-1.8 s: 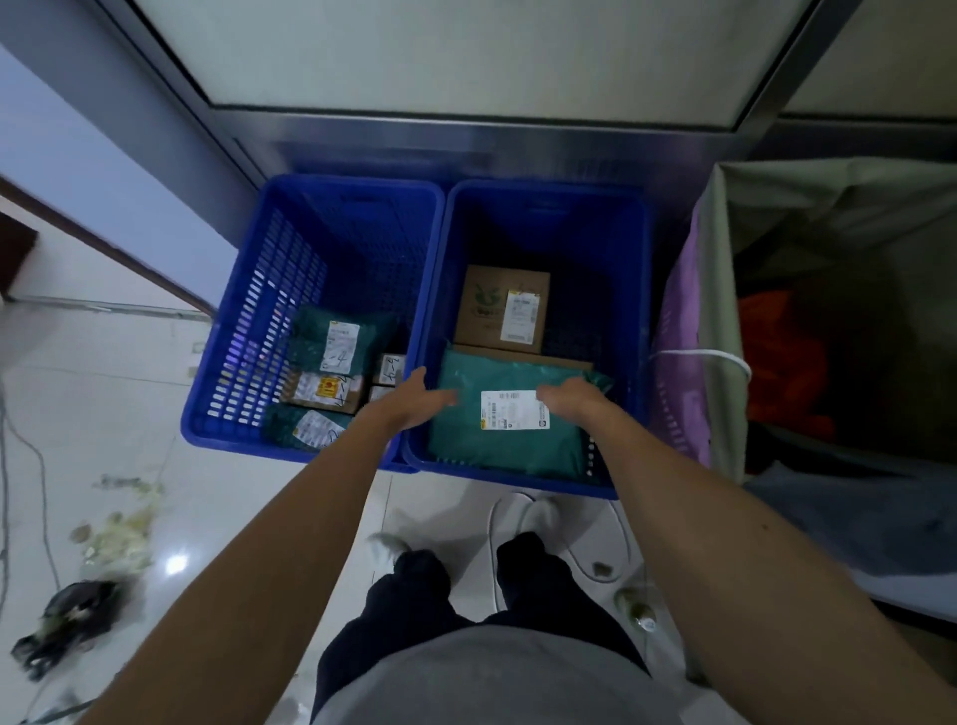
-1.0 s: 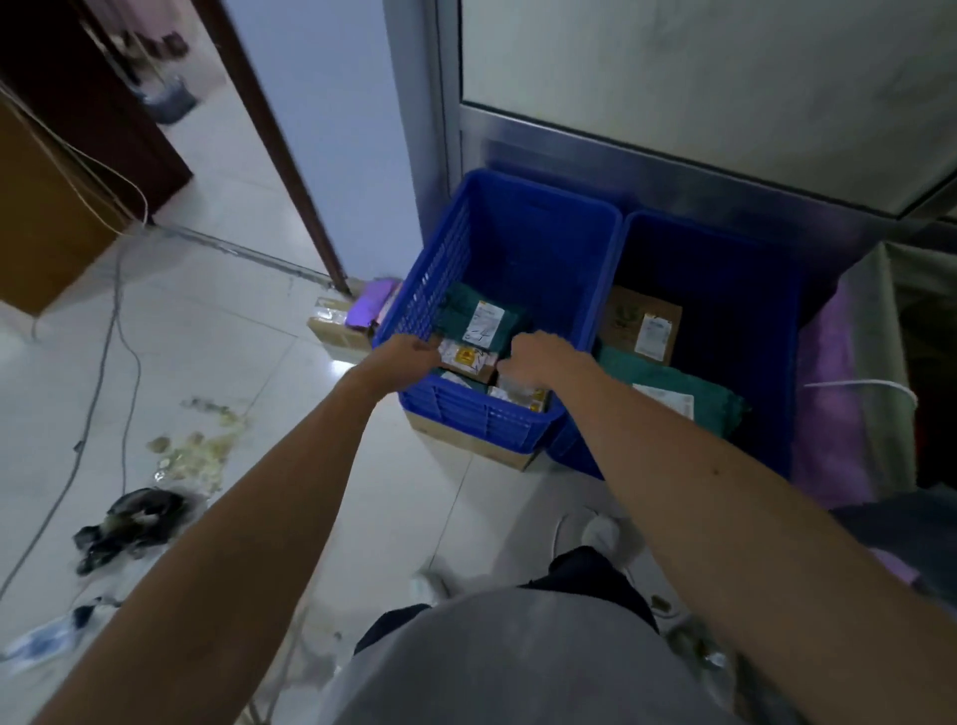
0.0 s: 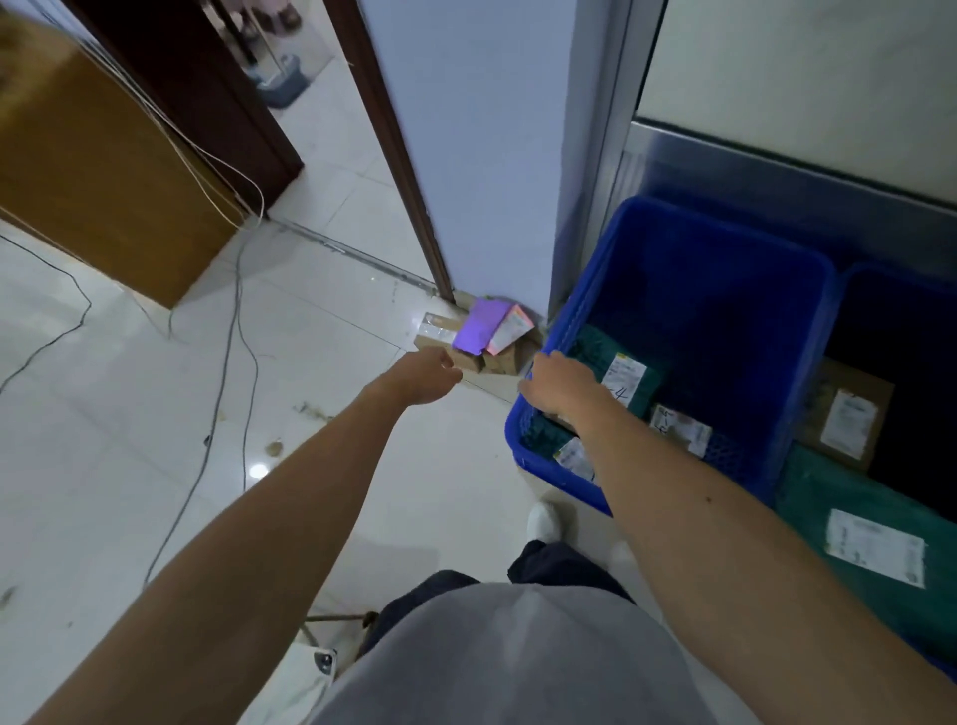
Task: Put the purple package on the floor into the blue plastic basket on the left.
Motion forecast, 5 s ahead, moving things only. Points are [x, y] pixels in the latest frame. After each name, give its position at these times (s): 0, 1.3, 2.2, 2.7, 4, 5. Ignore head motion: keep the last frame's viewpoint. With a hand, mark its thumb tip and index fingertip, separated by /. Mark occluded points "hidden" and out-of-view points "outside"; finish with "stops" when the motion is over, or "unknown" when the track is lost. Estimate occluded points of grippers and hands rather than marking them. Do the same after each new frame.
purple mailer package: [481, 324] [481, 324] [483, 308] [439, 242] [636, 354] [636, 332]
left hand: [455, 373]/[450, 367] [444, 322]/[452, 322] [469, 307]/[473, 319] [449, 256]/[440, 273] [614, 356]/[626, 348] [606, 320]/[610, 313]
right hand: [526, 379]/[541, 368] [468, 339]/[469, 347] [471, 313]/[466, 322] [423, 269]/[423, 277] [682, 394]/[673, 371] [701, 338]/[718, 354]

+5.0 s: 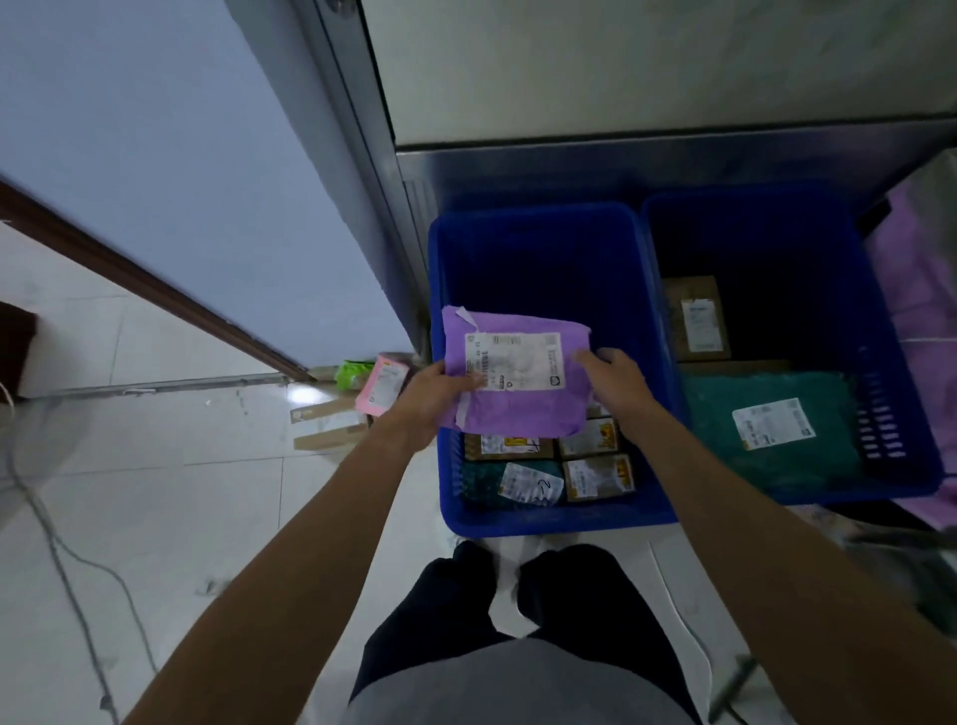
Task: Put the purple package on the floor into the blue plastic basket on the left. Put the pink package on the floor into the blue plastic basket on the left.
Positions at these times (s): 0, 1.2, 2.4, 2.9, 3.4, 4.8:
purple mailer package: [516, 374] [524, 471] stops
pink mailer package: [383, 386] [383, 386] [383, 386] [383, 386] [383, 386] [346, 366]
left hand: [485, 384]/[482, 369] [500, 471]/[486, 477] [438, 420]/[430, 427] [313, 417]/[313, 416] [348, 411]/[343, 418] [341, 367]/[347, 371]
right hand: [576, 355]/[594, 354] [551, 467]/[557, 480] [495, 398]/[513, 414] [386, 403]/[389, 417] [370, 408]/[377, 417] [375, 379]/[366, 372]

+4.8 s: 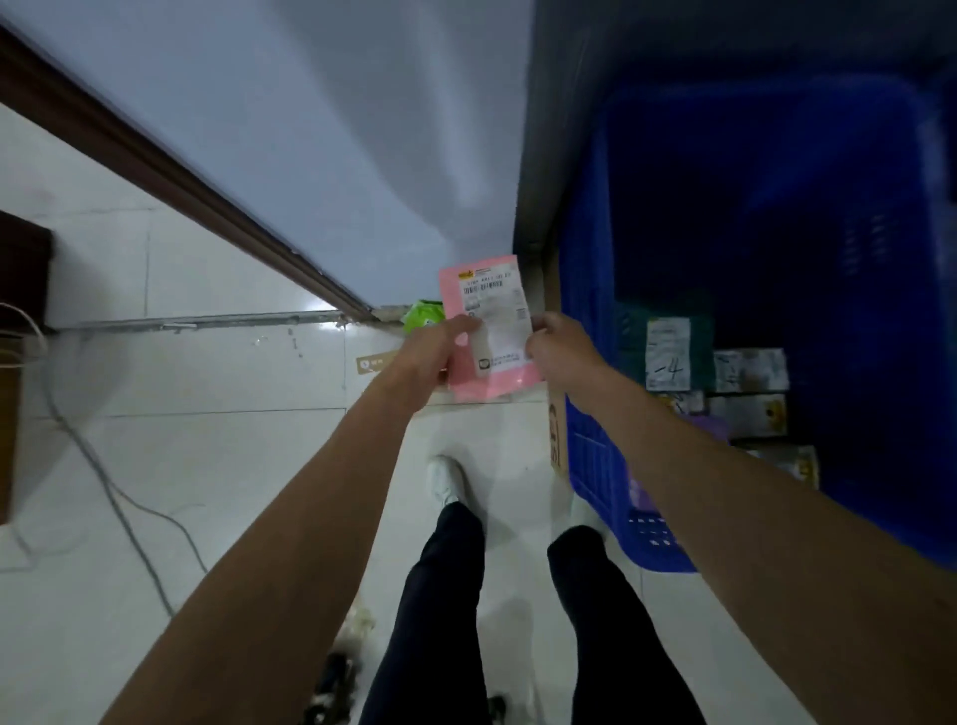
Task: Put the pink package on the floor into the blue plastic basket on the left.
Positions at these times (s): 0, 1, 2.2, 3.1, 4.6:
pink mailer package: [490, 327] [812, 377] [854, 499] [697, 486] [724, 536]
left hand: [478, 327]/[479, 330] [701, 378]/[704, 362] [772, 502]/[758, 497] [671, 494]/[666, 505] [529, 509]/[524, 511]
right hand: [532, 348]/[516, 337] [904, 382]/[847, 369] [945, 499]/[897, 478] [719, 492]/[717, 492] [664, 495]/[661, 479]

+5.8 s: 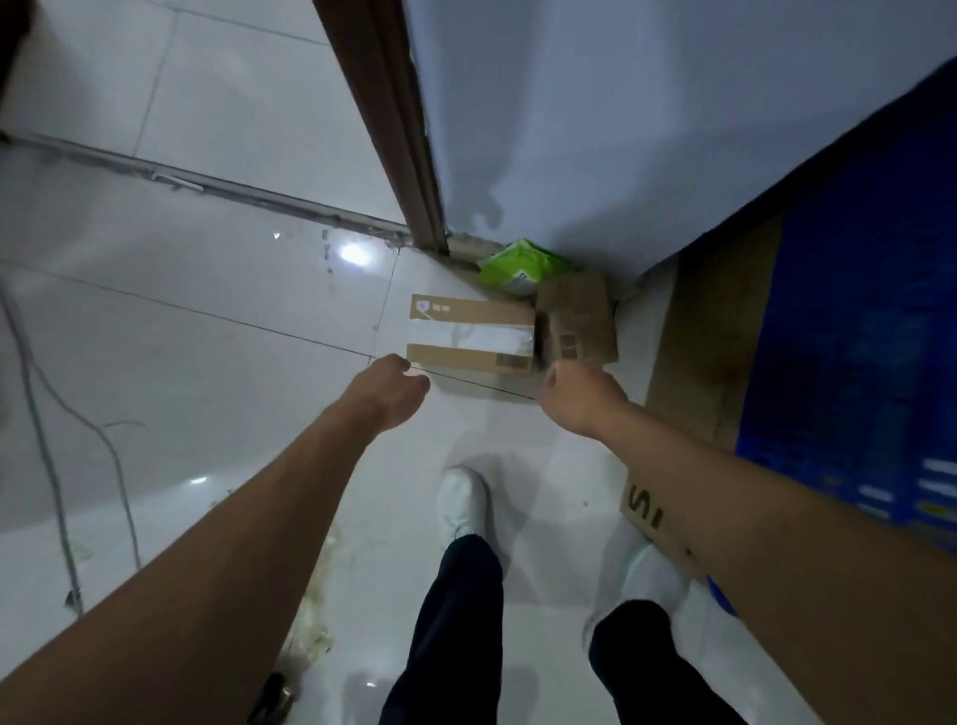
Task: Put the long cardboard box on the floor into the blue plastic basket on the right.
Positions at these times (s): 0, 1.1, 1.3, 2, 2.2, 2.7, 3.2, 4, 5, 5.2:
long cardboard box with white tape: [471, 335] [465, 350] [474, 357] outside hidden outside outside hidden hidden hidden
left hand: [419, 380]/[405, 363] [407, 366]/[410, 357] [402, 380]/[406, 362] outside unknown
right hand: [540, 388]/[546, 398] [510, 354]/[518, 349] [531, 357]/[535, 353] outside unknown

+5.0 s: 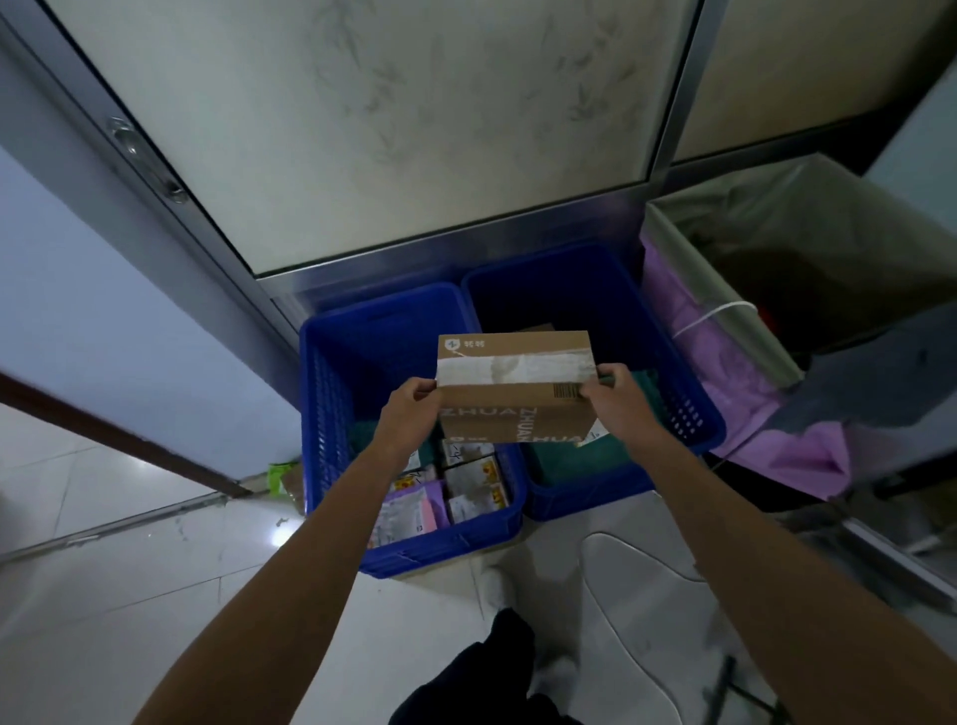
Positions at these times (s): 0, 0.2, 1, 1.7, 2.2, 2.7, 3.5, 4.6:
long cardboard box with white tape: [516, 384] [528, 366] [562, 322] [555, 322] [545, 360] stops
left hand: [448, 388]/[446, 386] [462, 359]/[463, 360] [522, 306]/[516, 326] [518, 333]/[508, 330] [524, 386]/[506, 384] [524, 382]/[506, 385] [556, 353]/[543, 361] [330, 495]/[328, 514]
right hand: [585, 381]/[593, 369] [590, 359]/[597, 350] [605, 274]/[604, 290] [600, 326]/[597, 324] [584, 359]/[580, 354] [585, 354]/[594, 361] [591, 342]/[590, 352] [410, 468]/[431, 474]

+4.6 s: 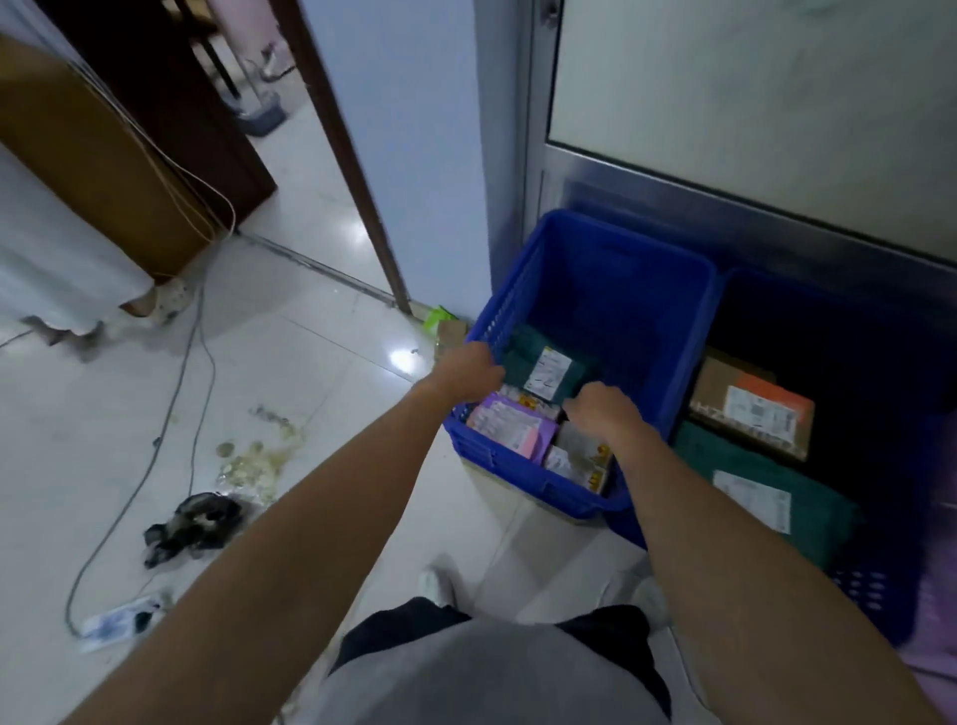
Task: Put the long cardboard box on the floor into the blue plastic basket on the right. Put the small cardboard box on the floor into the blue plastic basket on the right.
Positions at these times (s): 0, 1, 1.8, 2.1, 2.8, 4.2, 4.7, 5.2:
small cardboard box marked 2-2: [450, 338] [450, 338] [450, 338] [450, 338] [441, 338] [475, 225] [660, 362] [777, 335]
left hand: [494, 372]/[480, 383] [380, 283]/[373, 295] [375, 281]/[374, 286] [403, 329]/[410, 330] [419, 344]/[434, 341] [437, 208]/[462, 219] [578, 337]/[581, 346] [682, 297]/[689, 307]
right hand: [568, 403]/[581, 422] [449, 322]/[458, 335] [409, 316]/[425, 321] [436, 340]/[450, 340] [443, 340]/[463, 347] [484, 204]/[552, 244] [699, 391]/[734, 424] [836, 376]/[859, 402]

